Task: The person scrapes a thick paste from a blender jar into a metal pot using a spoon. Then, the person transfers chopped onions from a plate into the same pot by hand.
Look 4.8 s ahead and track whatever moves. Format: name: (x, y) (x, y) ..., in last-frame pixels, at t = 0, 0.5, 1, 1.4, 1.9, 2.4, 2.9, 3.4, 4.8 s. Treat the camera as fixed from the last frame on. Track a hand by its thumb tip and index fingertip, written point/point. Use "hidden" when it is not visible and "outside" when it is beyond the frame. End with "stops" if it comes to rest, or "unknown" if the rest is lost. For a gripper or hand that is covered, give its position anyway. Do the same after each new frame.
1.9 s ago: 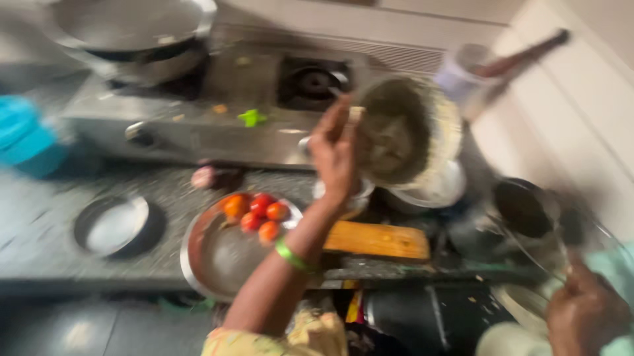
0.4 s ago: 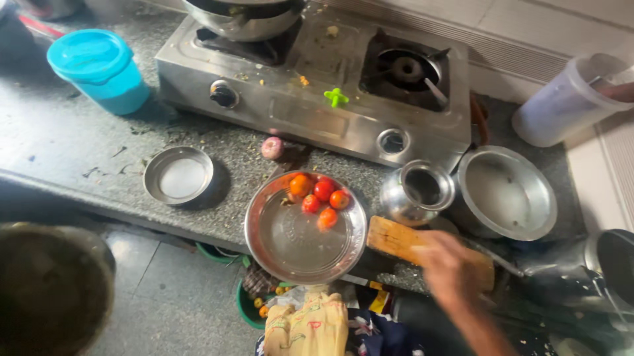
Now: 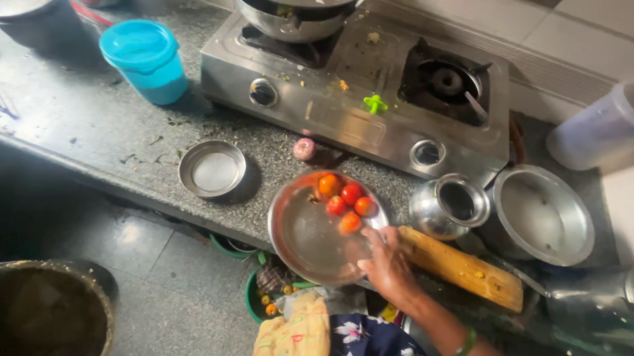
steel blender jar: (52, 309) (151, 224) (206, 183) (290, 153) (453, 200) (465, 209) (452, 207) stops
steel plate with tomatoes: (327, 227) (262, 184) stops
small round steel pot: (449, 207) (449, 207) (446, 202) (359, 179) stops
handful of white chopped pieces: hidden hidden hidden hidden hidden hidden (533, 228) (535, 202) (624, 171)
left hand: (231, 253)/(223, 238) (294, 233)/(289, 218) (298, 204)/(294, 188) (323, 150)/(318, 131) (446, 173)/(444, 161) (495, 201)/(482, 153) (536, 196)/(499, 192) (541, 194)/(528, 195) (626, 142)/(595, 145)
right hand: (363, 262)/(367, 227) (334, 230)/(342, 197) (432, 226)/(466, 207) (385, 222)/(412, 197) (561, 215)/(560, 211) (530, 209)/(525, 203) (547, 212)/(534, 210) (548, 209)/(531, 213) (623, 157)/(608, 148)

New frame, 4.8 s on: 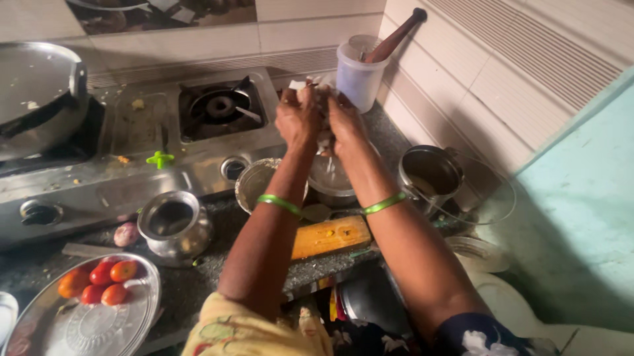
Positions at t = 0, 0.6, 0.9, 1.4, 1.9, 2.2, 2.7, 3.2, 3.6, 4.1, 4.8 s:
handful of white chopped pieces: (319, 104) (273, 194) (273, 194) (273, 194) (273, 194) (273, 194) (273, 194) (273, 194) (273, 194) hidden hidden
handful of white chopped pieces: hidden hidden hidden hidden hidden hidden (331, 142) (334, 127) (325, 163) (278, 186) (277, 186)
left hand: (309, 86)/(304, 96) (270, 168)/(260, 171) (288, 163)/(281, 159) (330, 147)/(314, 151) (325, 141)/(322, 158) (338, 137)/(330, 157) (373, 101)/(345, 115) (382, 80)/(345, 89) (356, 121)/(339, 122) (263, 151)/(269, 145) (253, 156)/(253, 148)
right hand: (328, 93)/(322, 91) (279, 163)/(267, 160) (304, 159)/(298, 157) (330, 172)/(328, 167) (328, 176)/(327, 173) (333, 165)/(333, 163) (342, 109)/(337, 108) (350, 85)/(343, 85) (336, 136)/(332, 136) (279, 149)/(269, 156) (329, 151)/(323, 144)

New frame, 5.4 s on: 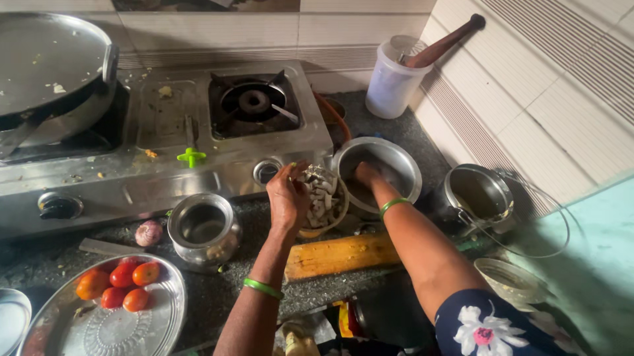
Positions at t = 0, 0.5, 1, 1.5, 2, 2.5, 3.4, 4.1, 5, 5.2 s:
few white chopped pieces: hidden hidden hidden hidden (389, 155) (323, 178) hidden hidden hidden hidden
few white chopped pieces: hidden hidden hidden hidden hidden hidden hidden hidden (371, 181) (372, 161)
left hand: (294, 184)/(304, 162) (295, 180)/(303, 164) (298, 177)/(304, 163) (298, 178)/(301, 164) (299, 174)/(300, 166) (292, 169)/(296, 161) stops
right hand: (350, 182)/(355, 171) (359, 193)/(360, 182) (359, 189)/(359, 182) (361, 172)/(370, 184) (376, 132)/(381, 142) (325, 149)/(321, 147) (353, 188)/(354, 174) (348, 193)/(350, 196) (370, 186)/(363, 178) (365, 164)/(363, 157)

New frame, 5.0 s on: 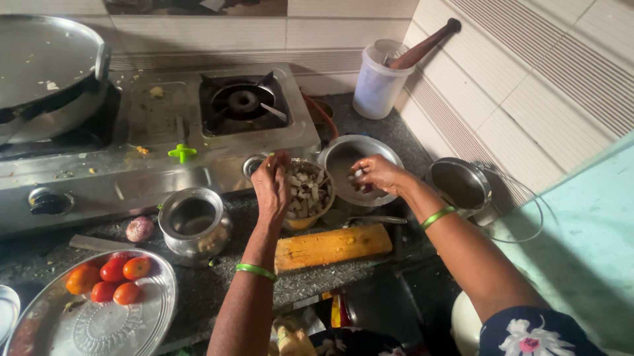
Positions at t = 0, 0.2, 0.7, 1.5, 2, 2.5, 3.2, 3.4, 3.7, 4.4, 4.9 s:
few white chopped pieces: (358, 176) (357, 155) hidden hidden hidden hidden hidden hidden hidden hidden hidden
few white chopped pieces: hidden hidden hidden hidden hidden hidden hidden (374, 195) (370, 191) (319, 152) hidden
right hand: (357, 181)/(350, 173) (351, 158)/(348, 152) (323, 162)/(314, 158) (347, 163)/(347, 154) (342, 181)/(342, 175) (353, 196)/(352, 194) (367, 194)/(366, 193) (369, 198)/(363, 197) (376, 203)/(363, 192) (317, 153)/(310, 149) (392, 194)/(386, 192)

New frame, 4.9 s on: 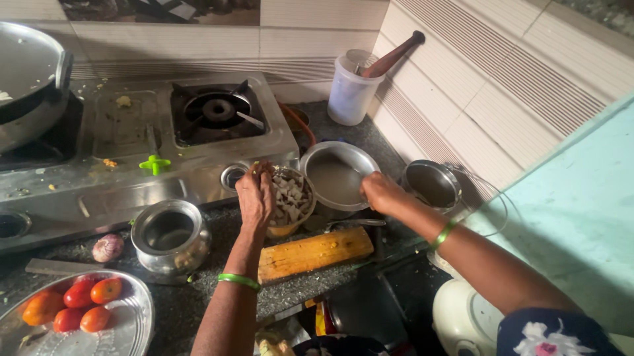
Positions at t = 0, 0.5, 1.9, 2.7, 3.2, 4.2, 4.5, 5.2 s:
right hand: (370, 197)/(364, 196) (305, 169)/(293, 167) (325, 184)/(328, 181) (334, 196)/(332, 195) (340, 188)/(332, 184) (336, 172)/(337, 168) (325, 192)/(326, 191) (320, 192)/(315, 193)

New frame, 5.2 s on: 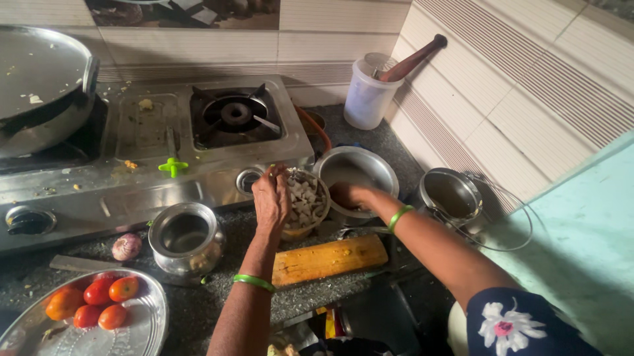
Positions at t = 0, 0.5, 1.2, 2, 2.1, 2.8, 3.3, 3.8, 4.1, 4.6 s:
right hand: (334, 197)/(328, 198) (350, 196)/(338, 190) (342, 175)/(335, 165) (332, 202)/(332, 206) (336, 204)/(335, 207) (355, 195)/(351, 189) (335, 167)/(332, 165) (343, 202)/(343, 202) (350, 199)/(350, 196) (346, 206)/(344, 201)

